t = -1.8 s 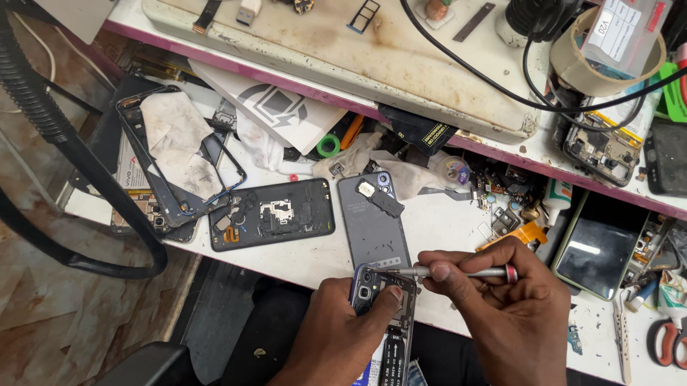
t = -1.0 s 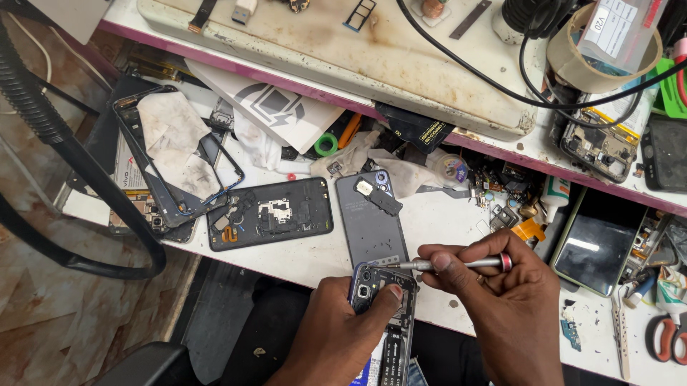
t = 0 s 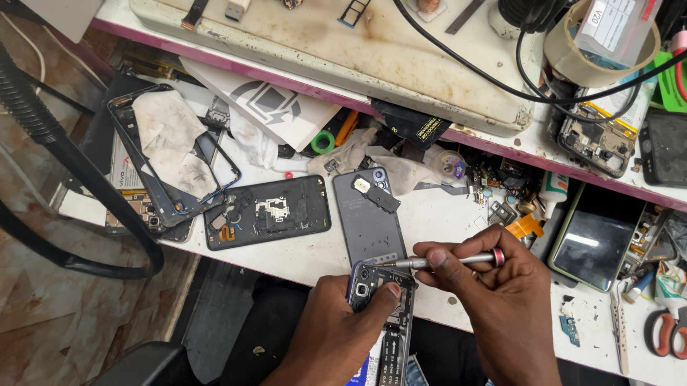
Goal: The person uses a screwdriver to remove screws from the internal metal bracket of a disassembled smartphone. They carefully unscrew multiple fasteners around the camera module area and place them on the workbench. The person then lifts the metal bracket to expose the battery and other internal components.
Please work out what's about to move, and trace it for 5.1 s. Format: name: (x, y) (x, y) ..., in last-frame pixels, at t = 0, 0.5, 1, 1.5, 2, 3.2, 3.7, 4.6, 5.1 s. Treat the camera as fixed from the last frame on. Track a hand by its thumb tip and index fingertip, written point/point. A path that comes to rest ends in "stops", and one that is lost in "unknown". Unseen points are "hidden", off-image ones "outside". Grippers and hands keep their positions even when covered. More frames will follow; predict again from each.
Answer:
silver precision screwdriver with red cap: (442, 261) (447, 269) (447, 282) (455, 277) (460, 293) (450, 250) (465, 294) (487, 302) (561, 289)
opened blue smartphone with exposed battery: (378, 328) (376, 328) (377, 336) (379, 335) (376, 343) (381, 348) (381, 343) (386, 336) (398, 320)
left hand: (394, 291)/(392, 315) (394, 289)/(387, 317) (400, 300)/(394, 309) (405, 300)/(394, 315) (401, 316)/(393, 321) (406, 325)/(395, 323) (406, 309)/(405, 317) (405, 327)/(406, 293) (392, 284)/(404, 271)
right hand: (443, 251)/(455, 257) (435, 269)/(457, 271) (418, 280)/(433, 255) (424, 287)/(459, 255) (440, 289)/(465, 290) (442, 250)/(464, 250) (461, 291)/(483, 286) (482, 298)/(504, 294) (565, 279)/(601, 273)

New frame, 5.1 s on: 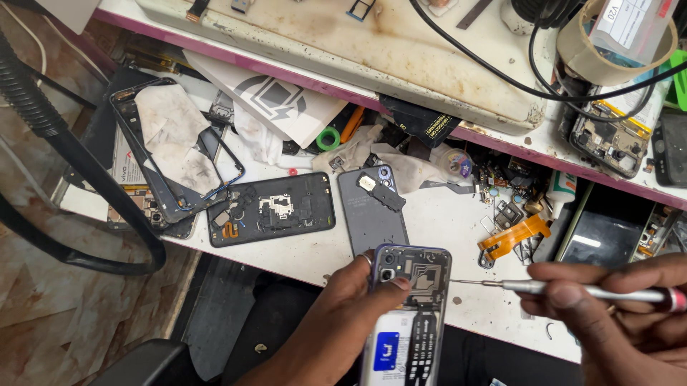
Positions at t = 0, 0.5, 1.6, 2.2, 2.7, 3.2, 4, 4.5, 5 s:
silver precision screwdriver with red cap: (574, 291) (588, 295) (503, 307) (496, 304) (495, 312) (474, 340) (471, 305) (460, 319) (463, 318)
opened blue smartphone with exposed battery: (406, 320) (417, 327) (409, 317) (405, 317) (404, 321) (394, 320) (390, 319) (390, 323) (391, 333)
left hand: (400, 283)/(412, 270) (404, 321)/(404, 277) (410, 310)/(422, 290) (409, 308)/(423, 287) (406, 311)/(410, 294) (399, 305)/(403, 296) (395, 300)/(399, 285) (390, 308)/(404, 292) (393, 324)/(404, 318)
right hand: (579, 281)/(616, 276) (584, 285)/(630, 277) (500, 300)/(526, 299) (493, 298)/(520, 295) (486, 311)/(517, 311) (431, 318)/(445, 301) (423, 296)/(459, 282) (431, 307)/(454, 297) (431, 308)/(459, 308)

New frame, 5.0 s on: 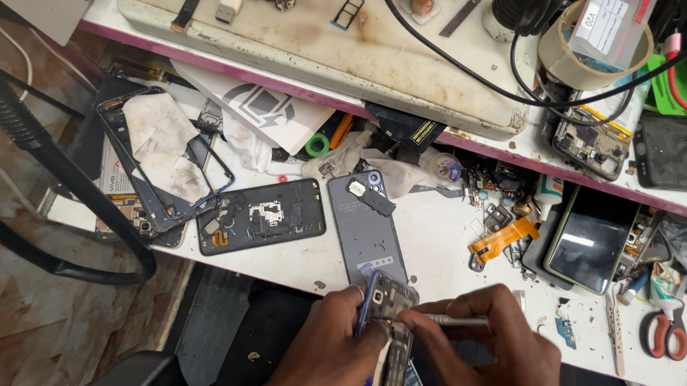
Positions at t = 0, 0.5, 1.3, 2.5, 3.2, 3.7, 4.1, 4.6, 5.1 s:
silver precision screwdriver with red cap: (451, 321) (436, 257) (439, 258) (483, 301) (459, 303) (468, 305) (468, 306) (462, 294) (436, 254)
opened blue smartphone with exposed battery: (381, 338) (388, 352) (381, 339) (387, 318) (381, 322) (379, 323) (383, 329) (381, 340) (379, 335)
left hand: (382, 328)/(394, 322) (383, 345)/(376, 359) (381, 330)/(390, 330) (383, 300)/(387, 273) (383, 299)/(389, 266) (383, 305)/(386, 270) (381, 318)/(392, 293) (379, 326)/(388, 319) (376, 322)/(388, 311)
right hand: (420, 312)/(447, 311) (420, 259)/(432, 258) (428, 259)/(444, 253) (473, 294)/(491, 294) (431, 314)/(459, 281) (438, 303)/(474, 294) (448, 307)/(482, 297) (434, 297)/(459, 287) (422, 254)/(435, 251)

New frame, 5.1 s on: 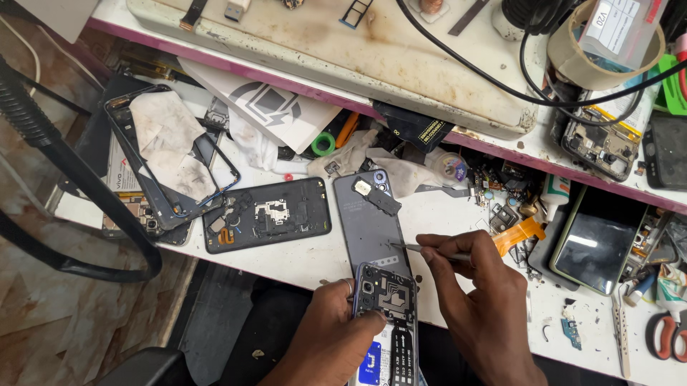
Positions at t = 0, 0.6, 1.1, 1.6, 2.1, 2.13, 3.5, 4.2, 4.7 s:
silver precision screwdriver with red cap: (442, 253) (480, 262) (486, 281) (482, 282) (465, 297) (465, 298) (625, 280) (473, 334) (474, 333)
opened blue smartphone with exposed battery: (384, 332) (383, 322) (388, 320) (388, 321) (388, 323) (388, 325) (395, 314) (399, 304) (399, 302)
left hand: (381, 320)/(393, 309) (383, 308)/(391, 281) (387, 303)/(394, 278) (387, 305)/(395, 279) (389, 309)/(397, 281) (389, 309)/(398, 279) (391, 297)/(397, 268) (361, 254)/(383, 231) (342, 230)/(383, 217)
right hand: (429, 252)/(441, 249) (474, 257)/(492, 254) (479, 278)/(496, 273) (477, 283)/(493, 278) (438, 300)/(457, 262) (436, 293)/(459, 260) (578, 272)/(573, 271) (420, 352)/(426, 319) (424, 352)/(429, 319)

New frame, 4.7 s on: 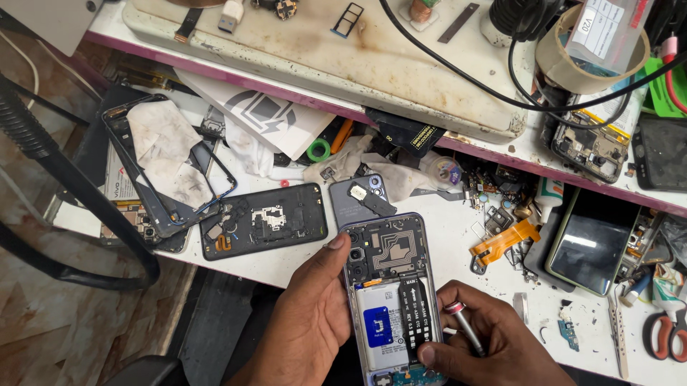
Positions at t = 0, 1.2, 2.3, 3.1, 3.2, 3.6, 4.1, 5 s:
silver precision screwdriver with red cap: (469, 332) (488, 296) (524, 311) (486, 307) (487, 308) (485, 310) (482, 316) (516, 322)
opened blue smartphone with exposed battery: (393, 302) (432, 361) (389, 330) (391, 331) (391, 332) (390, 330) (390, 337) (389, 326)
small black speaker bracket with silver patch: (371, 202) (371, 202) (434, 269) (404, 294) (404, 293) (405, 291) (407, 299) (426, 283)
left hand: (334, 232)/(375, 219) (434, 374)/(438, 374) (400, 305)/(405, 299) (403, 291)/(398, 310) (403, 289)/(398, 309) (400, 287)/(402, 306) (403, 299)/(396, 309) (416, 338)/(410, 286)
right hand: (420, 352)/(424, 319) (436, 307)/(438, 295) (459, 276)/(470, 285) (436, 300)/(448, 309) (435, 299)/(442, 305) (440, 307)/(448, 296) (429, 315)/(422, 305) (461, 263)/(459, 270)

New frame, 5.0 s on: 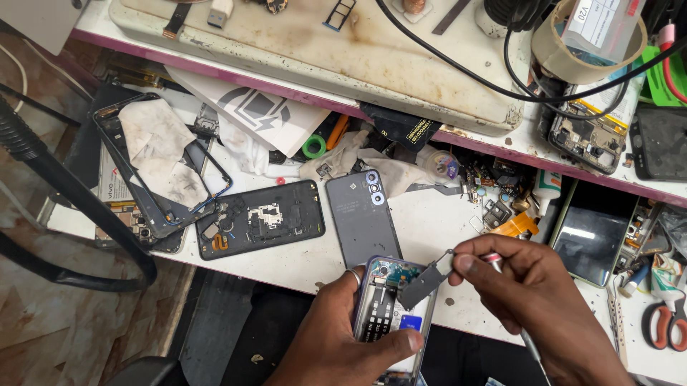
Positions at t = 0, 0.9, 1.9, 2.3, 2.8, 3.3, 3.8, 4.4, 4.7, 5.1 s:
silver precision screwdriver with red cap: (517, 320) (487, 317) (478, 326) (468, 328) (470, 324) (483, 262) (478, 266) (479, 311) (471, 314) (470, 320)
opened blue smartphone with exposed battery: (389, 327) (395, 331) (398, 337) (391, 339) (387, 334) (329, 304) (328, 303) (359, 321) stops
small black speaker bracket with silver patch: (426, 281) (405, 279) (406, 285) (402, 289) (398, 283) (329, 228) (327, 227) (368, 263) (369, 266) (371, 267)
left hand: (416, 339)/(409, 285) (387, 283)/(404, 293) (395, 288)/(410, 289) (395, 291)/(404, 295) (385, 284)/(398, 291) (325, 237)/(340, 242) (337, 237)/(343, 234) (375, 274)/(382, 266) (377, 277)/(383, 267) (382, 275)/(387, 274)
right hand: (461, 260)/(459, 267) (442, 288)/(441, 293) (433, 289)/(437, 297) (428, 297)/(430, 300) (443, 287)/(437, 291) (503, 252)/(503, 255) (466, 269)/(479, 262) (472, 292)/(522, 314) (456, 298)/(514, 307) (457, 300)/(492, 317)

